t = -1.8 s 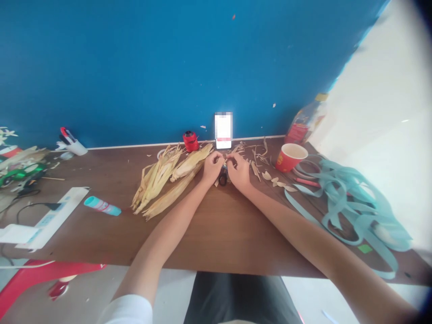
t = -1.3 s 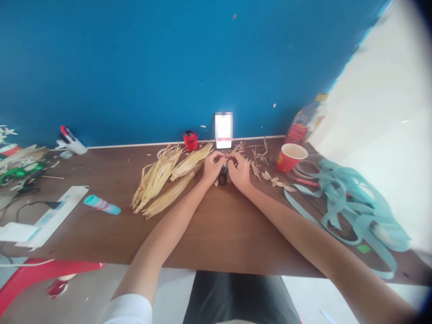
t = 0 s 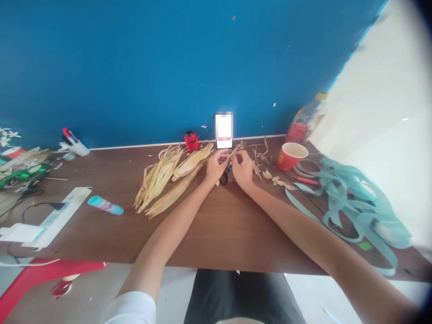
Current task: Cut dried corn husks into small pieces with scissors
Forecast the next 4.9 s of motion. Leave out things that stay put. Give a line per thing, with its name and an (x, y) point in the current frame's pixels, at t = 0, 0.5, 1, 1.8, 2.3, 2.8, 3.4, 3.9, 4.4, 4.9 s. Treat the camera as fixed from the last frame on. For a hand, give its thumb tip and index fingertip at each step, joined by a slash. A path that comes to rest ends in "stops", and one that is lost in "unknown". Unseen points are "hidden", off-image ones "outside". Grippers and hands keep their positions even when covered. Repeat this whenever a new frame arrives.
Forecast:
small corn husk cutting: (230, 155) (230, 155) (227, 156) (228, 156) (228, 157) (228, 157) (229, 156) (229, 156) (228, 157) (263, 160)
left hand: (231, 159)/(229, 151) (228, 157)/(229, 159) (227, 155)/(227, 156) (227, 156)/(228, 157) (228, 156)/(228, 158) (227, 159)/(226, 160) (228, 157)/(228, 158) (230, 159)/(227, 161) stops
right hand: (235, 156)/(233, 156) (234, 156)/(233, 156) (230, 157)/(228, 159) (230, 158)/(229, 161) (232, 158)/(231, 164) (231, 159)/(230, 162) (234, 155)/(232, 157) (232, 156)/(231, 157) (232, 156)/(228, 156) (262, 148)/(270, 150)

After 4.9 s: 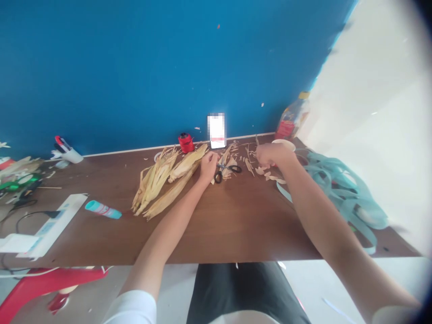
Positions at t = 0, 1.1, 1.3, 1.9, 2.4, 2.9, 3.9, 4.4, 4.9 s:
black-handled scissors: (223, 168) (224, 164) (223, 160) (220, 149) (231, 143) (235, 137) (229, 153) (221, 162) (222, 160)
broad piece of dried corn husk: hidden (227, 165) (227, 165) (227, 165) (227, 158) (226, 154) (221, 155) (206, 149) (209, 149)
left hand: (218, 156)/(219, 160) (201, 152)/(206, 159) (204, 150)/(209, 158) (224, 154)/(224, 160) (232, 168)/(230, 163) (224, 158)/(221, 160) (224, 153)/(222, 154) (209, 148)/(208, 152) unknown
right hand: (254, 146)/(261, 147) (235, 168)/(227, 161) (231, 166)/(225, 158) (229, 153)/(219, 147) (232, 152)/(228, 142) (231, 149)/(233, 140) (226, 156)/(228, 149) (223, 167)/(222, 163) (223, 167)/(222, 161)

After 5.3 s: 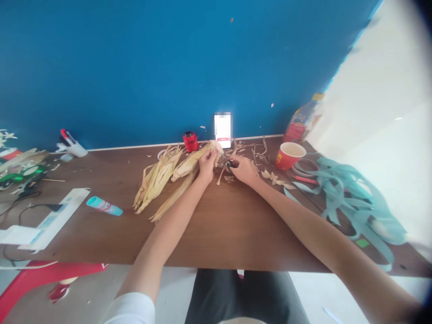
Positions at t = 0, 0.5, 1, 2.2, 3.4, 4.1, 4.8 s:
black-handled scissors: (228, 161) (229, 161) (228, 160) (225, 164) (235, 156) (237, 153) (227, 160)
broad piece of dried corn husk: (217, 149) (218, 150) (221, 153) (218, 166) (224, 161) (229, 159) (221, 167)
left hand: (217, 149)/(217, 153) (218, 150)/(218, 154) (223, 152)/(222, 155) (217, 152)/(211, 146) (223, 152)/(218, 150) (232, 157)/(231, 159) (215, 148)/(215, 154)
right hand: (228, 168)/(226, 161) (230, 167)/(226, 161) (231, 166)/(226, 160) (228, 170)/(225, 166) (232, 161)/(230, 156) (234, 159)/(236, 146) (230, 167)/(227, 162)

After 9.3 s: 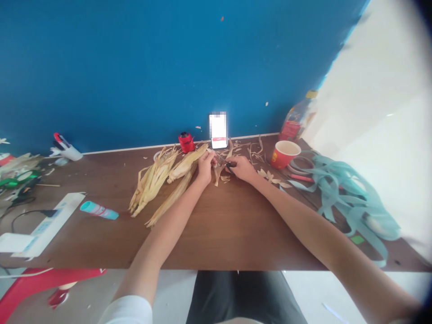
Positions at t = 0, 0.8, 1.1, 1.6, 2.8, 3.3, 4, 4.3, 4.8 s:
black-handled scissors: (225, 162) (233, 154) (233, 155) (233, 155) (229, 156) (224, 160) (225, 159) (229, 156) (232, 156)
broad piece of dried corn husk: (217, 167) (223, 162) (223, 163) (225, 161) (220, 167) (218, 169) (219, 168) (219, 167) (222, 163)
left hand: (215, 151)/(215, 157) (225, 155)/(222, 156) (224, 156)/(223, 156) (227, 159)/(226, 151) (219, 155)/(219, 160) (214, 150)/(214, 156) (215, 151)/(214, 157) (218, 151)/(217, 158) (224, 154)/(219, 157)
right hand: (228, 168)/(224, 166) (229, 161)/(228, 154) (230, 160)/(229, 153) (230, 161)/(229, 153) (229, 163)/(225, 156) (227, 166)/(224, 161) (229, 166)/(223, 161) (230, 162)/(226, 155) (229, 161)/(226, 154)

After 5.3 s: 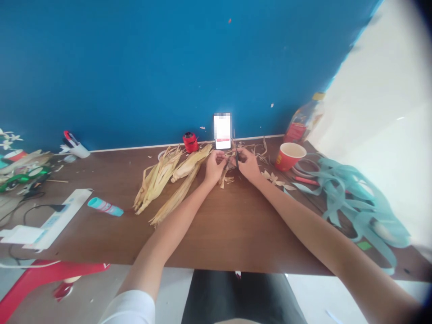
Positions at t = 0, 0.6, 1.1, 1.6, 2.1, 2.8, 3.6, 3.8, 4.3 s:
black-handled scissors: (238, 154) (239, 153) (238, 154) (236, 155) (230, 160) (230, 161) (237, 156) (235, 158) (238, 153)
broad piece of dried corn husk: (229, 162) (230, 161) (230, 160) (229, 162) (223, 168) (221, 169) (222, 174) stops
left hand: (228, 158)/(225, 155) (226, 156)/(227, 153) (230, 161)/(229, 154) (228, 157)/(229, 158) (219, 152)/(220, 155) (218, 151)/(219, 156) (220, 152)/(221, 152) (219, 151)/(220, 153) (227, 155)/(225, 156)
right hand: (231, 160)/(231, 151) (232, 158)/(236, 149) (232, 160)/(235, 148) (231, 162)/(231, 152) (231, 167)/(226, 160) (232, 168)/(227, 162) (238, 162)/(233, 157) (236, 163)/(232, 159) (237, 159)/(233, 153)

